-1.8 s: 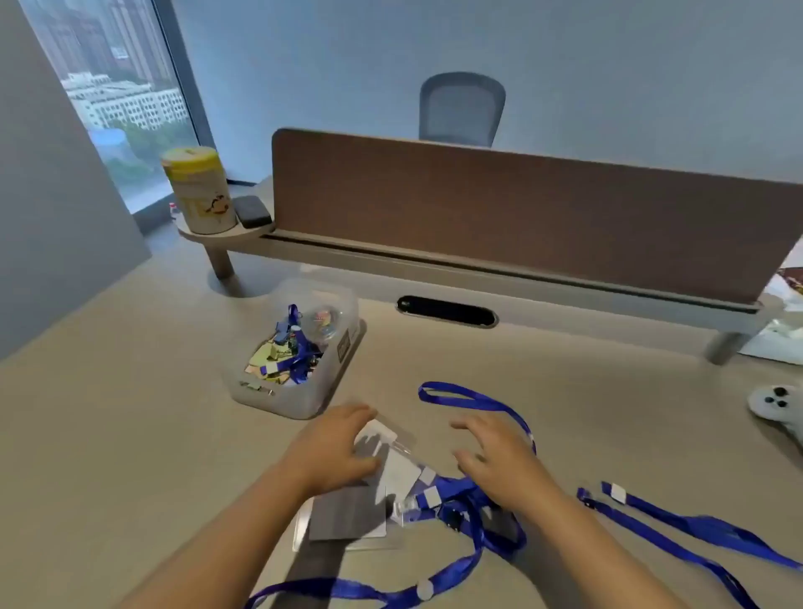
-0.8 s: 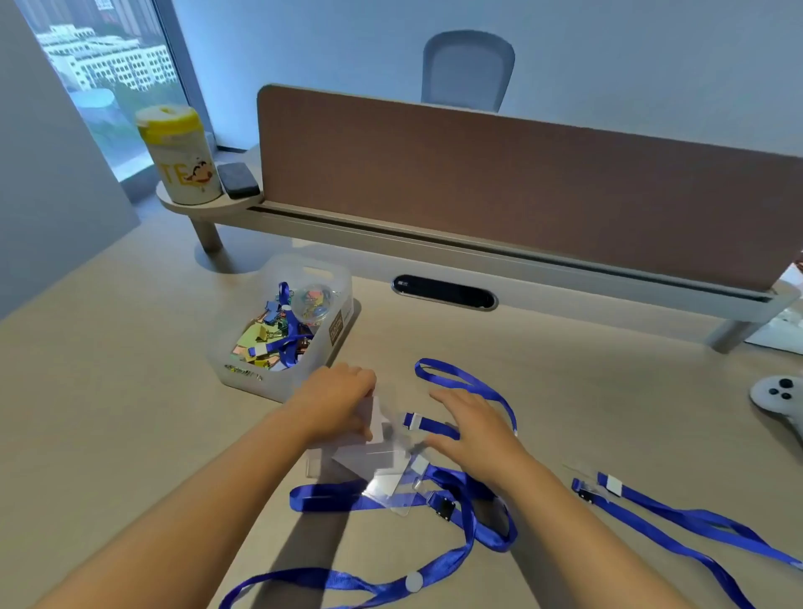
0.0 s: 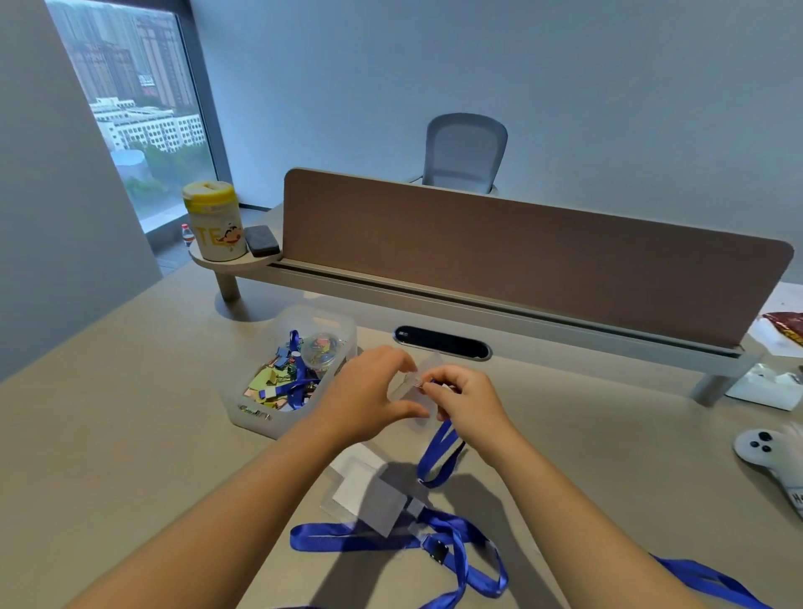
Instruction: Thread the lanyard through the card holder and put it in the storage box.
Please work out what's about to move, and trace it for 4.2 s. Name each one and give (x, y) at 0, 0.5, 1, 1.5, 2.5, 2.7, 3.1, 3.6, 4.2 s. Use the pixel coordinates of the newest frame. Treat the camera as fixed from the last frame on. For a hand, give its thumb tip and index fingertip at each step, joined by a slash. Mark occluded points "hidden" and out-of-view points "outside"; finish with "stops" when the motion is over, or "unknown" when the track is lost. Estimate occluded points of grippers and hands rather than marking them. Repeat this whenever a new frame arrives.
clear card holder with white card: (412, 392) (389, 427) (398, 435) (408, 388) (386, 424) (388, 419) (375, 410) (245, 345) (209, 338)
blue lanyard: (439, 455) (451, 465) (448, 461) (442, 451) (446, 459) (445, 465) (442, 433) (331, 335) (287, 390)
left hand: (431, 400)/(418, 359) (418, 378)/(412, 363) (406, 359)/(406, 366) (396, 368)/(401, 368) (379, 419)/(378, 417) (378, 417)/(377, 414) (365, 403)/(362, 402) (246, 345)/(241, 353) (212, 341)/(212, 346)
right hand: (424, 377)/(410, 380) (416, 384)/(409, 393) (411, 373)/(406, 383) (432, 353)/(426, 372) (449, 469)/(455, 446) (451, 472)/(458, 454) (446, 446)/(449, 449) (325, 320)/(328, 316) (281, 372)/(297, 351)

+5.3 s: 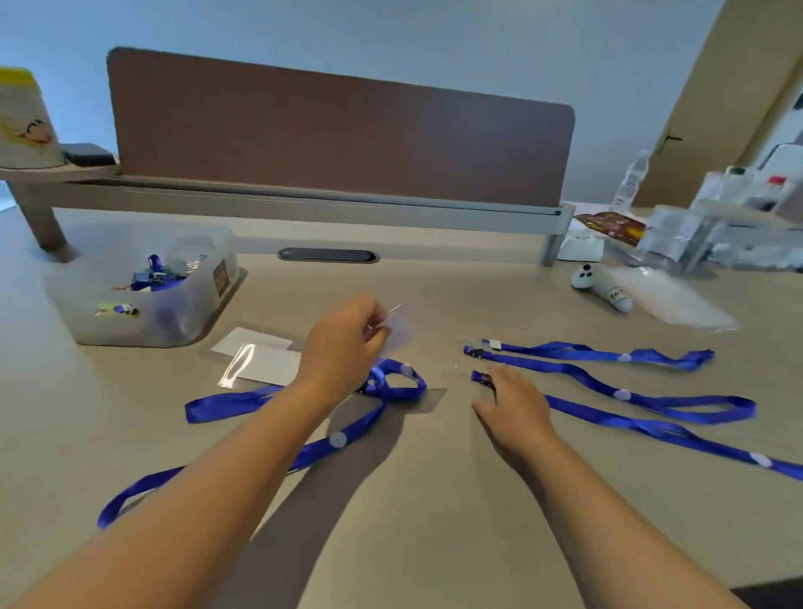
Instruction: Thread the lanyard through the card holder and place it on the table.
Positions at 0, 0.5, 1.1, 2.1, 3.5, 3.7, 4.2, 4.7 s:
clear card holder with white card: (393, 330) (434, 338) (460, 314) (464, 321) hidden hidden (459, 323) (434, 287)
blue lanyard: (652, 429) (634, 423) (655, 454) (543, 454) (636, 468) (635, 468) (636, 465) (521, 417)
left hand: (388, 318)/(385, 320) (405, 327)/(403, 328) (434, 290)/(437, 284) (434, 308)/(437, 305) (437, 313)/(440, 307) (435, 315)/(438, 312) (435, 315)/(433, 313) (435, 300)/(434, 266)
right hand: (473, 391)/(485, 370) (452, 379)/(460, 379) (482, 312)/(459, 314) (466, 310)/(455, 326) (441, 322)/(424, 324) (439, 328)/(423, 323) (438, 319)/(423, 325) (438, 273)/(427, 280)

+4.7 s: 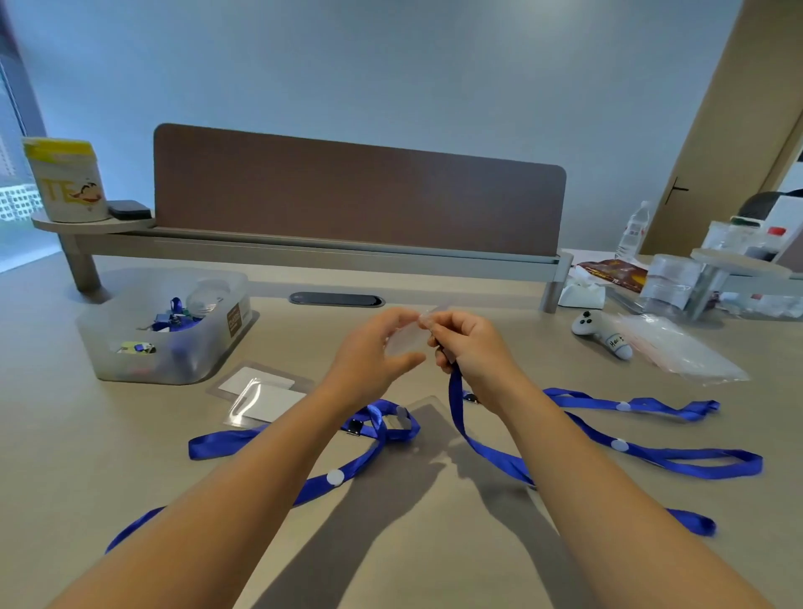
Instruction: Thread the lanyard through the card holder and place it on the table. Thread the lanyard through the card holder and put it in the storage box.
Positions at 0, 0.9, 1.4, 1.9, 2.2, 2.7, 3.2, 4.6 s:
clear card holder with white card: (410, 334) (380, 304) (407, 282) (375, 278) (331, 334) (319, 330) stops
blue lanyard: (502, 461) (474, 401) (497, 385) (549, 267) (512, 347) (470, 335) stops
clear card holder with white card: (267, 403) (267, 403) (267, 403) (267, 403) (267, 403) (267, 403) (267, 403) (303, 376)
blue lanyard: (380, 423) (380, 423) (380, 423) (380, 423) (380, 423) (380, 423) (380, 423) (309, 416)
left hand: (424, 345)/(424, 313) (358, 305)/(372, 295) (391, 274)/(405, 268) (419, 276)/(435, 265) (379, 335)/(389, 328) (390, 364)/(363, 332) (375, 357)/(348, 330) (298, 383)/(310, 357)
right hand: (426, 320)/(415, 327) (435, 315)/(425, 333) (460, 279)/(471, 263) (499, 264)/(506, 265) (441, 336)/(446, 344) (412, 353)/(423, 337) (406, 345)/(412, 326) (326, 380)/(326, 373)

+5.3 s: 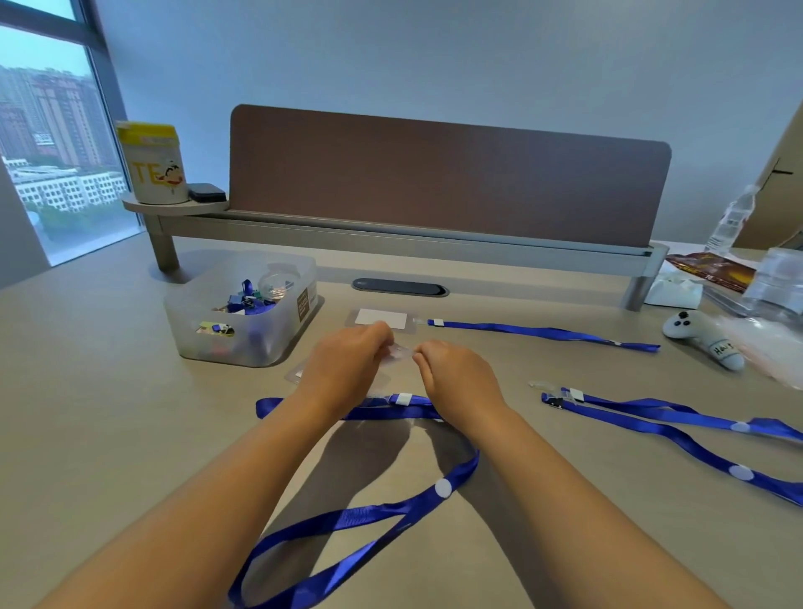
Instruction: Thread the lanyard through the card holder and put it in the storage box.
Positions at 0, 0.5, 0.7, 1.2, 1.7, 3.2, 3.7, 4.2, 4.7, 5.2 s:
clear card holder with white card: (398, 355) (402, 369) (403, 366) (409, 379) (409, 380) (428, 326) (441, 333) (422, 342) (385, 351) (350, 350)
blue lanyard: (376, 409) (387, 416) (388, 416) (383, 431) (384, 430) (404, 428) (429, 417) (422, 416) (378, 420) (366, 408)
left hand: (390, 346)/(386, 339) (400, 380)/(387, 356) (419, 374)/(396, 351) (399, 367)/(384, 359) (409, 346)/(393, 332) (418, 323)/(419, 313) (436, 342)/(438, 336) (421, 319)/(418, 321) (377, 341)/(378, 339) (340, 340)/(338, 341)
right hand: (412, 343)/(411, 341) (422, 343)/(417, 354) (417, 341)/(407, 351) (408, 347)/(395, 348) (409, 344)/(397, 348) (459, 314)/(451, 322) (467, 337)/(466, 346) (448, 333)/(443, 330) (398, 407)/(421, 375) (406, 405)/(413, 405)

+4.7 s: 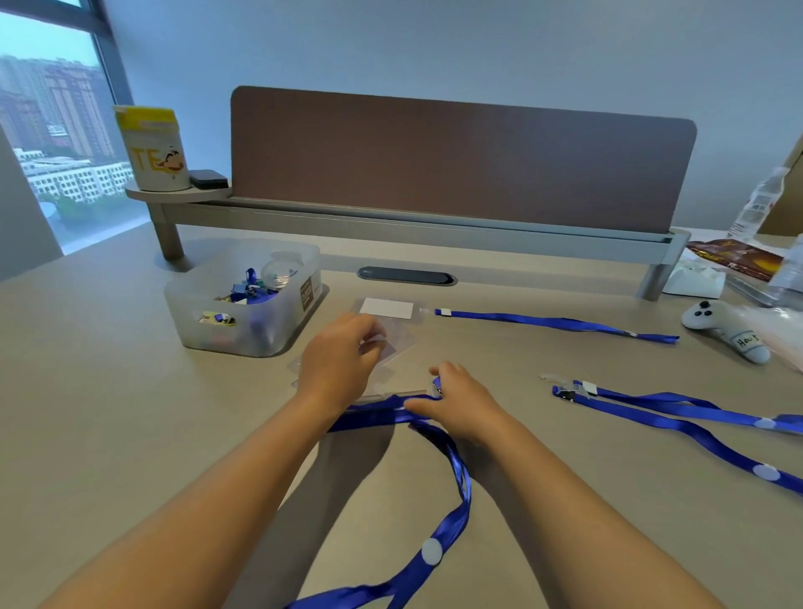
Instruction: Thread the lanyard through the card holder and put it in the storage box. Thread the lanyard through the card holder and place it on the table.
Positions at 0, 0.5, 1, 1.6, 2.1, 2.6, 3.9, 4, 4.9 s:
clear card holder with white card: (389, 342) (352, 341) (301, 285) (163, 223) (161, 230) (306, 278) (497, 357) (499, 359) (508, 365)
blue lanyard: (383, 412) (370, 400) (387, 340) (251, 272) (229, 281) stops
blue lanyard: (703, 438) (703, 438) (703, 438) (703, 438) (703, 438) (703, 438) outside outside (794, 507)
left hand: (380, 332)/(381, 329) (342, 331)/(341, 331) (289, 276)/(286, 277) (143, 221)/(144, 222) (143, 233)/(144, 232) (295, 276)/(293, 277) (492, 340)/(493, 340) (493, 338)/(494, 340) (507, 331)/(508, 329)
right hand: (402, 399)/(427, 367) (411, 397)/(418, 397) (386, 300)/(373, 289) (270, 212)/(266, 214) (229, 253)/(249, 237) (368, 296)/(375, 286) (557, 373)/(587, 393) (560, 373)/(588, 392) (532, 341)/(529, 346)

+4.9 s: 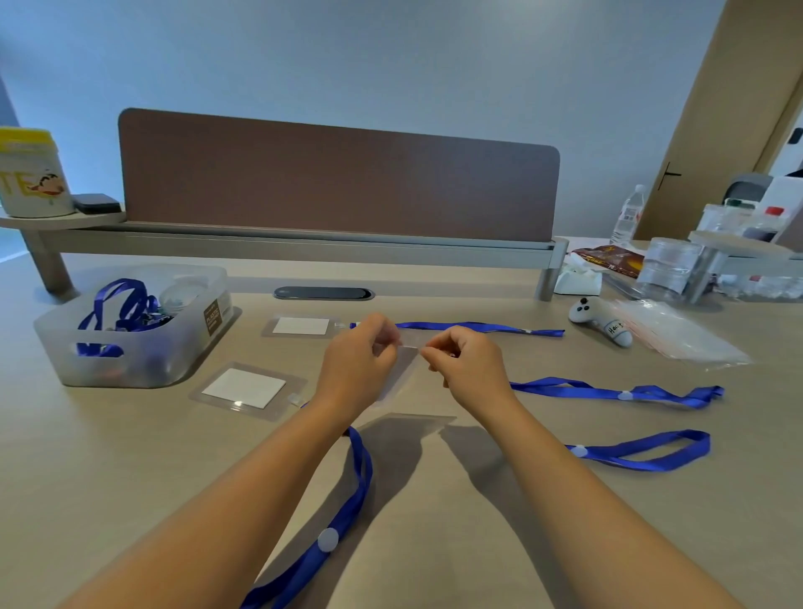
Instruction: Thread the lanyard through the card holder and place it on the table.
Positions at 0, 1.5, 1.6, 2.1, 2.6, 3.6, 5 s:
clear card holder with white card: (399, 367) (389, 373) (385, 383) (394, 378) (405, 376) (375, 319) (414, 304)
blue lanyard: (596, 452) (491, 458) (491, 458) (586, 462) (589, 460) (559, 449) (533, 274)
left hand: (396, 335)/(397, 333) (392, 351)/(412, 323) (400, 352)/(410, 324) (399, 337)/(402, 339) (412, 337)/(405, 331) (357, 319)/(372, 307) (394, 323)/(411, 306)
right hand: (419, 342)/(417, 347) (410, 338)/(420, 330) (410, 342)/(421, 330) (397, 345)/(409, 338) (409, 337)/(412, 329) (414, 358)/(414, 356) (520, 275)/(520, 271)

